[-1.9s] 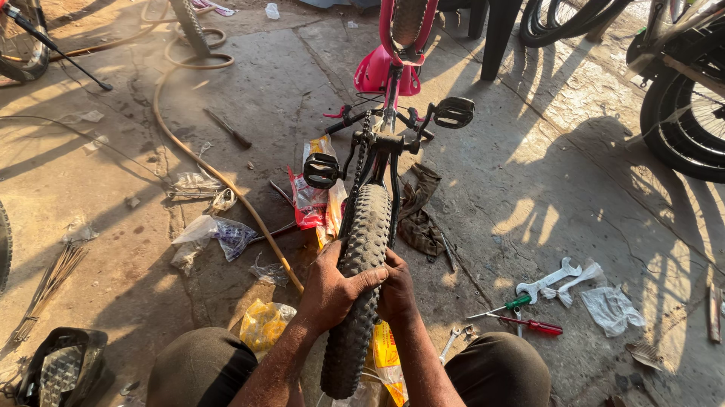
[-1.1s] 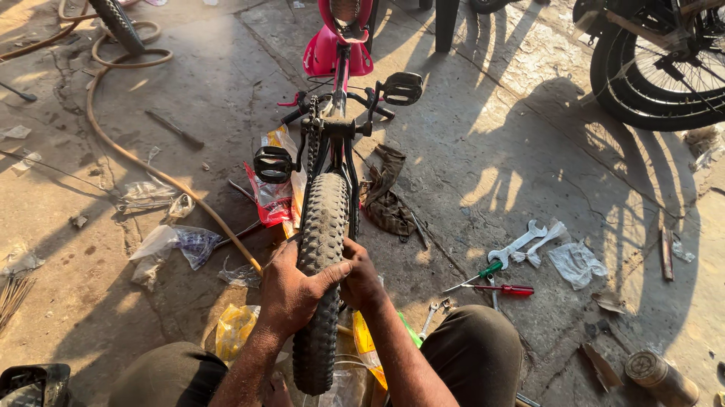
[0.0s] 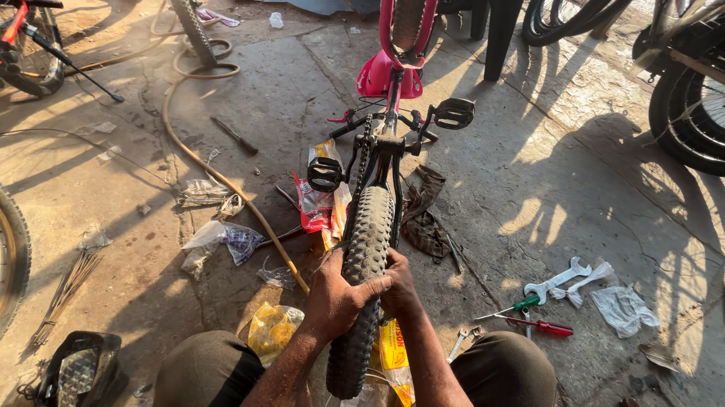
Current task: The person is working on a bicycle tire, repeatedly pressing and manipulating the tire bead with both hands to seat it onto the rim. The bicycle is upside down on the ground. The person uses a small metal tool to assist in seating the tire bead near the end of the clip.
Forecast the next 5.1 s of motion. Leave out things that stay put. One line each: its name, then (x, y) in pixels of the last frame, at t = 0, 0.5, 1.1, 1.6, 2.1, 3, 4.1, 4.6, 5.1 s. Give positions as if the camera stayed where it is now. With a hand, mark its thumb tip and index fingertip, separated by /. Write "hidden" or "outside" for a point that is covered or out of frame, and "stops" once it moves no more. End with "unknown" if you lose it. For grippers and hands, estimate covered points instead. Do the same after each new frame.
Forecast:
left hand: (388, 280)/(364, 255) (385, 277)/(363, 257) (375, 276)/(371, 245) (377, 275)/(362, 253) (378, 277)/(366, 254) (374, 279)/(362, 251) stops
right hand: (367, 263)/(363, 246) (372, 264)/(366, 244) (375, 263)/(376, 253) (375, 259)/(366, 243) (381, 257)/(376, 249) (374, 263)/(373, 244) (364, 259)/(358, 251) (362, 260)/(362, 245) (367, 268)/(363, 258)

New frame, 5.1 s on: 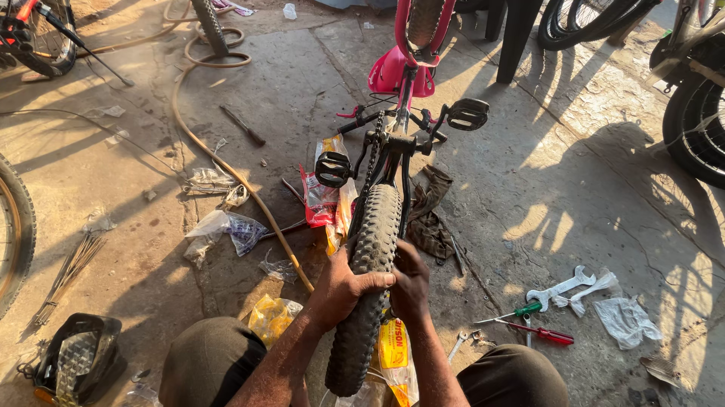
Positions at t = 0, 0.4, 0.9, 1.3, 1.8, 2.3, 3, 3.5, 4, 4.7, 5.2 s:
right hand: (379, 262)/(377, 252) (381, 262)/(382, 248) (384, 246)/(374, 240) (384, 263)/(388, 238) (389, 265)/(394, 250) (375, 257)/(370, 244) (379, 263)/(374, 239) (401, 247)/(380, 239) (381, 267)/(386, 248) (383, 263)/(371, 243) (375, 263)/(377, 244)

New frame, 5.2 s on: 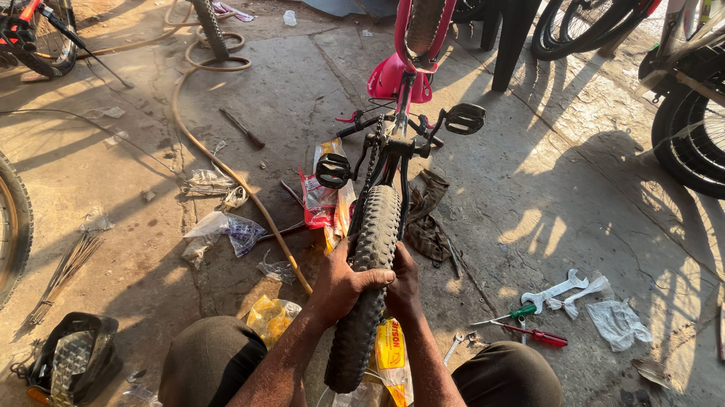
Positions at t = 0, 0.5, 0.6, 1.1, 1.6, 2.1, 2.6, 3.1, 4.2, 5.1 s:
left hand: (389, 276)/(374, 243) (390, 276)/(378, 245) (392, 272)/(380, 242) (382, 255)/(378, 237) (369, 262)/(374, 223) (376, 252)/(381, 240) (378, 251)/(368, 230) (382, 265)/(375, 239) (382, 266)/(376, 235) (389, 251)/(372, 235)
right hand: (375, 264)/(377, 245) (381, 260)/(374, 250) (384, 264)/(384, 252) (396, 253)/(393, 247) (393, 250)/(391, 241) (379, 252)/(385, 241) (379, 249)/(371, 238) (394, 247)/(380, 237) (388, 239)/(381, 235) (385, 254)/(378, 249)

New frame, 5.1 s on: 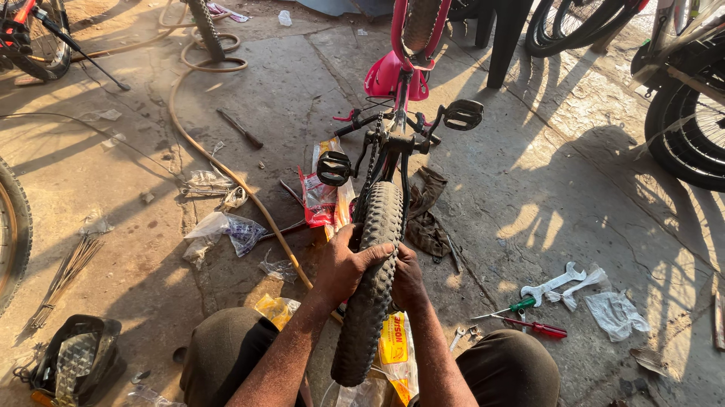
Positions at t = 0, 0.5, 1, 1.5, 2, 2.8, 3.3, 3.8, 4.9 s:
left hand: (387, 246)/(371, 231) (386, 245)/(371, 230) (388, 247)/(371, 228) (386, 252)/(385, 237) (384, 278)/(378, 255) (401, 244)/(386, 232) (394, 234)/(386, 227) (398, 241)/(385, 230) (396, 245)/(385, 230)
right hand: (384, 250)/(376, 245) (385, 251)/(376, 247) (386, 251)/(379, 244) (413, 249)/(409, 240) (389, 260)/(379, 250) (397, 262)/(388, 249) (388, 265)/(380, 250) (402, 257)/(384, 252) (398, 259)/(385, 249)

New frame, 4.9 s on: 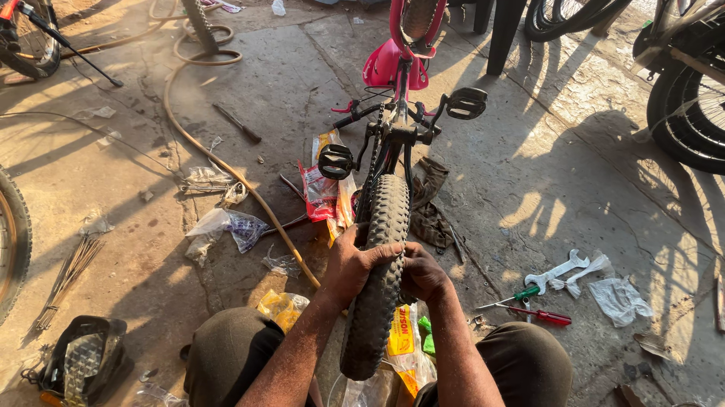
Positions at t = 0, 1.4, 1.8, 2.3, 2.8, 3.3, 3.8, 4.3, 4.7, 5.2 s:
left hand: (396, 245)/(384, 229) (388, 249)/(375, 230) (389, 251)/(384, 237) (391, 247)/(368, 230) (394, 255)/(375, 235) (392, 251)/(378, 231) (394, 255)/(370, 228) (394, 250)/(374, 228) (396, 252)/(368, 222) (403, 228)/(388, 225)
right hand: (398, 257)/(384, 247) (390, 248)/(384, 244) (394, 250)/(384, 239) (388, 242)/(384, 228) (399, 230)/(387, 225) (393, 243)/(383, 229) (391, 244)/(392, 235) (405, 241)/(388, 230) (390, 244)/(383, 234) (384, 241)/(383, 229)

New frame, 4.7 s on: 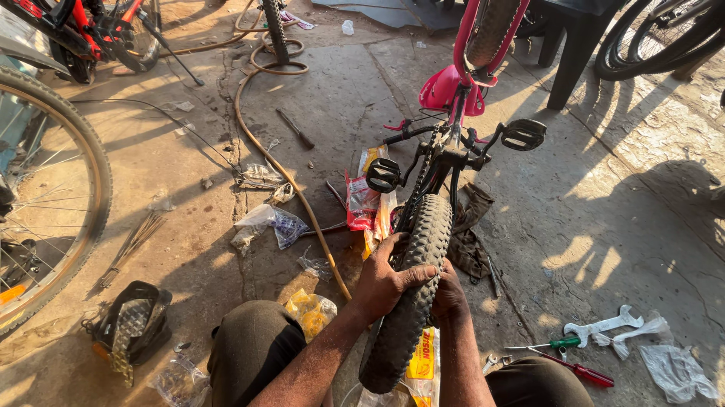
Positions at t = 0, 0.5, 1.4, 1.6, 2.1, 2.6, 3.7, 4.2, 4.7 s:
small metal tool: hidden hidden (424, 247) (421, 253) (473, 248) hidden hidden hidden hidden
left hand: (433, 271)/(408, 237) (443, 248)/(428, 243) (448, 204)/(446, 213) (436, 232)/(437, 242) (410, 277)/(422, 257) (420, 292)/(419, 257) (423, 263)/(417, 256) (447, 281)/(414, 269) (446, 282)/(412, 272)
right hand: (427, 263)/(421, 252) (421, 259)/(421, 246) (427, 249)/(418, 245) (422, 256)/(412, 253) (490, 252)/(485, 247) (426, 276)/(428, 266) (425, 278)/(424, 257) (427, 280)/(428, 272) (439, 264)/(425, 255)

